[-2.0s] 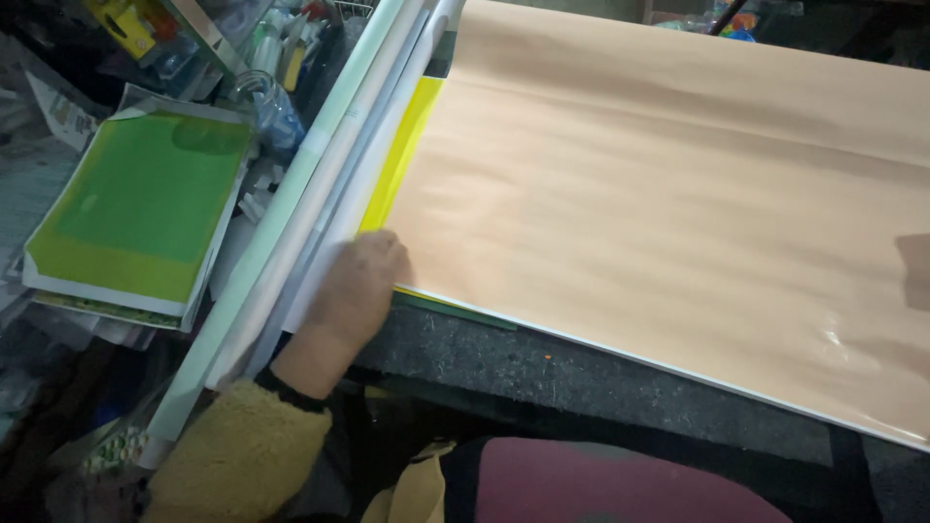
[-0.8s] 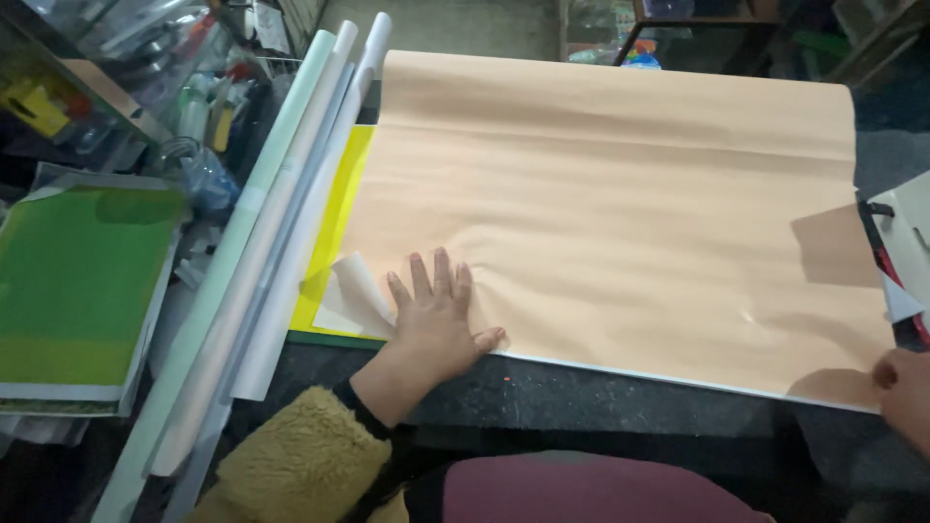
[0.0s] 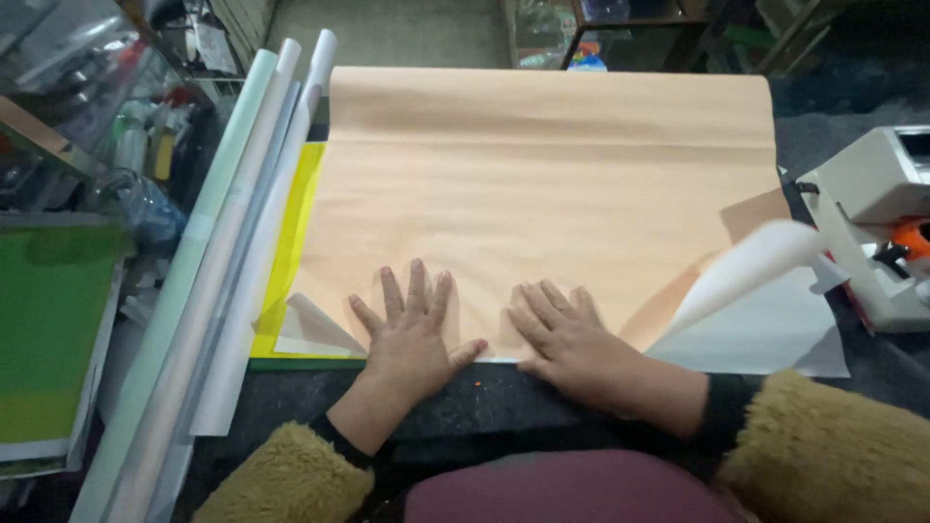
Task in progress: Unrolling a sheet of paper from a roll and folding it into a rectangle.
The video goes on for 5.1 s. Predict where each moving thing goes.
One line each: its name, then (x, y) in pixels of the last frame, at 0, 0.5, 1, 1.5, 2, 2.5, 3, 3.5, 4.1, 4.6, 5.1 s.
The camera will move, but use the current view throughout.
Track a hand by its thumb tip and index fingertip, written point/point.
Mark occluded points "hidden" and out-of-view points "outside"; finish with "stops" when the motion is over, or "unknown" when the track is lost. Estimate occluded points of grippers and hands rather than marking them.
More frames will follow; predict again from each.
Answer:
large peach paper sheet: (549, 211) (547, 212) (550, 211) (547, 207) (542, 239) (528, 255) (532, 253) (541, 249) (543, 248) (539, 245) (530, 244)
left hand: (485, 347)/(441, 274) (496, 362)/(499, 307) (508, 367)/(507, 347) (505, 353)/(507, 340) (526, 389)/(525, 349) (540, 413)/(539, 369) (546, 418)/(544, 371) (549, 402)/(548, 370) (548, 399)/(543, 370) (544, 406)/(539, 374) (548, 407)/(542, 377)
right hand: (526, 370)/(515, 308) (568, 400)/(546, 343) (574, 382)/(558, 323) (587, 359)/(568, 326) (582, 409)/(570, 357) (511, 259)/(536, 203) (509, 165)/(537, 120) (558, 135)/(578, 94) (644, 103)/(678, 68) (522, 183)/(535, 134) (423, 163)/(433, 114)

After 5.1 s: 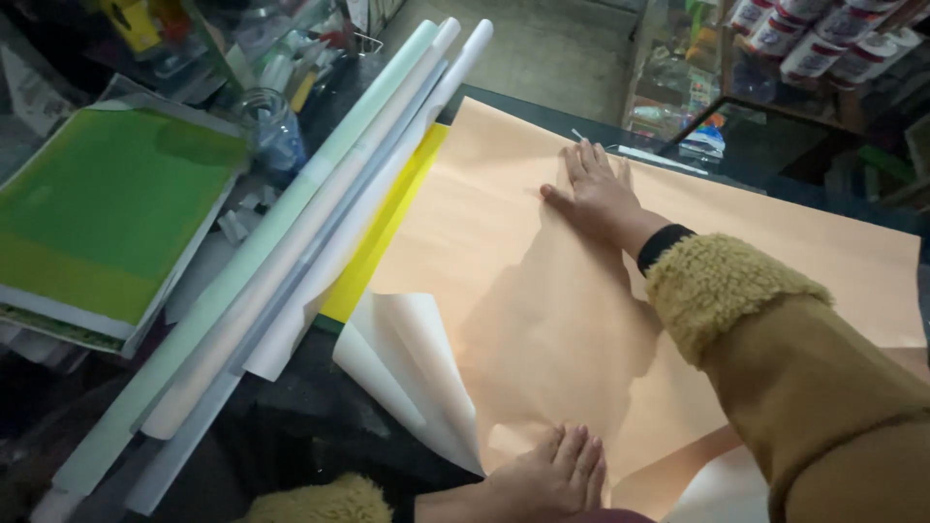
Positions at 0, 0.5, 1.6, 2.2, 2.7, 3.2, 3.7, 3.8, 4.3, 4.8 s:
large peach paper sheet: (625, 312) (593, 317) (631, 313) (628, 321) (639, 318) (644, 331) (656, 343) (662, 339) stops
left hand: (584, 486)/(588, 451) (587, 472)/(590, 451) (584, 480)/(587, 456) (592, 476)/(591, 447) (581, 485)/(591, 448) (584, 500)/(599, 453) (584, 491)/(607, 452) (586, 484)/(609, 457) (549, 472)/(575, 446) (418, 418)/(446, 380)
right hand: (543, 190)/(569, 146) (461, 143)/(485, 107) (736, 227)/(768, 196) (747, 222)/(806, 217) (594, 308)/(631, 248) (756, 396)/(764, 360) outside/(741, 513) outside/(732, 514) outside/(766, 515) outside

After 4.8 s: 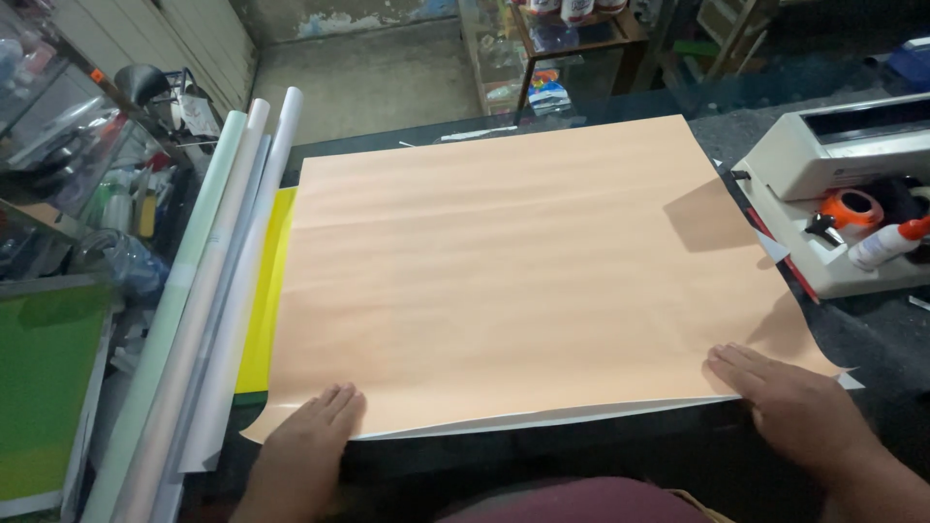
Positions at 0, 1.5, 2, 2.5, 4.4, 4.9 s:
large peach paper sheet: (516, 269) (527, 270) (522, 279) (591, 148) (485, 76) (464, 60)
left hand: (344, 434)/(358, 391) (515, 421)/(521, 366) (506, 421)/(519, 374) (373, 230)/(404, 266) (86, 10)/(91, 50) outside

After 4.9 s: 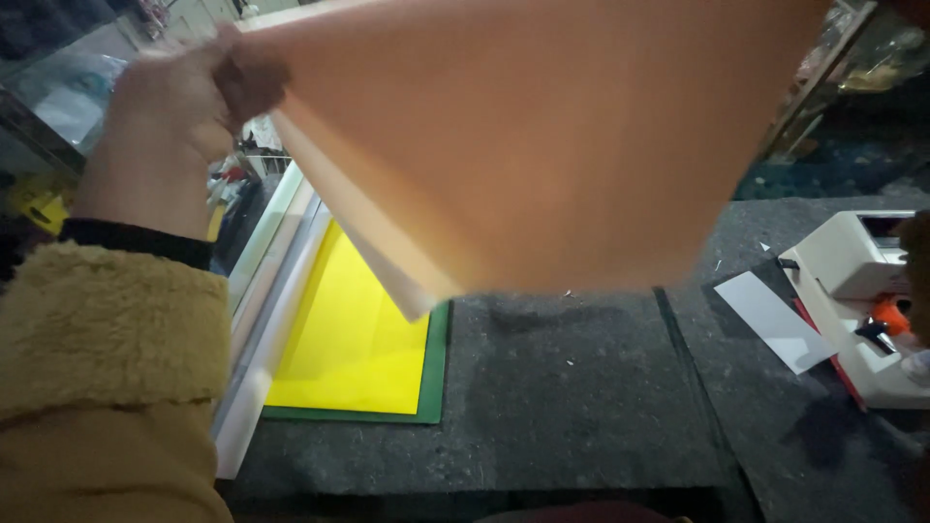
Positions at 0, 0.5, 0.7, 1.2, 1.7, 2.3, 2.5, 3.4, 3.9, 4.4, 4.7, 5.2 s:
large peach paper sheet: (530, 138) (565, 162) (543, 259) (538, 345) (514, 331) (506, 327) (508, 330) (498, 330) (507, 330) (512, 332) stops
left hand: (222, 25)/(240, 41) (274, 262)/(265, 291) (351, 375)/(342, 394) (377, 461)/(371, 477) (365, 454)/(365, 467) (357, 285)/(347, 293) (361, 285)/(359, 284) (343, 283)/(338, 288) (420, 264)/(433, 245) (459, 257)/(454, 251) (459, 243)/(456, 242) (462, 247)/(455, 245)

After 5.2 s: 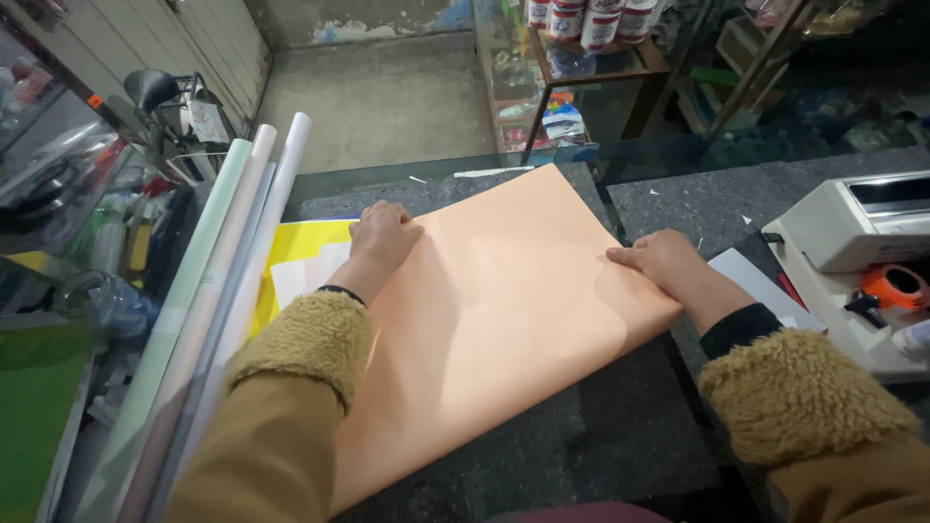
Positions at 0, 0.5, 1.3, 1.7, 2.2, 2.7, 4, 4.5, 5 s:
large peach paper sheet: (482, 320) (486, 319) (480, 325) (473, 328) (450, 350) (452, 353) (454, 348) (455, 350) (440, 359)
left hand: (417, 229)/(408, 226) (416, 220)/(414, 215) (417, 226)/(412, 225) (416, 224)/(410, 223) (410, 234)/(406, 233) (407, 234)/(405, 234) (401, 223)/(400, 222) (403, 227)/(403, 224) (455, 224)/(450, 219)
right hand: (610, 257)/(634, 264) (611, 256)/(635, 259) (670, 300)/(671, 283) (680, 328)/(682, 298) (657, 382)/(654, 353) (525, 274)/(530, 227) (583, 186)/(582, 190) (593, 185)/(595, 188) (583, 191)/(585, 196)

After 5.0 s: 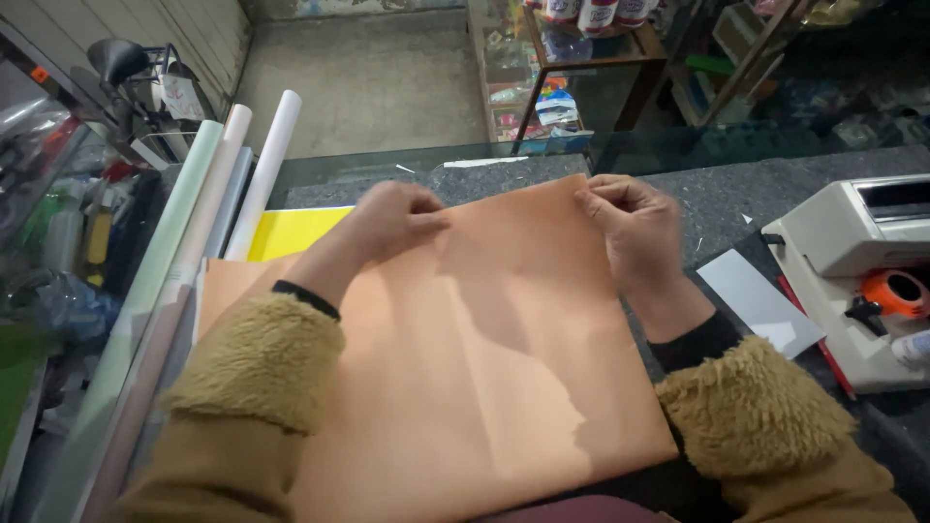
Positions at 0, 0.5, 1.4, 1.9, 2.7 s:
left hand: (446, 225)/(440, 219) (525, 215)/(529, 211) (536, 214)/(536, 209) (554, 212)/(550, 209) (539, 198)/(535, 204)
right hand: (583, 194)/(585, 199) (579, 216)/(576, 218) (570, 223)/(567, 220) (571, 217)/(577, 208) (580, 224)/(574, 221)

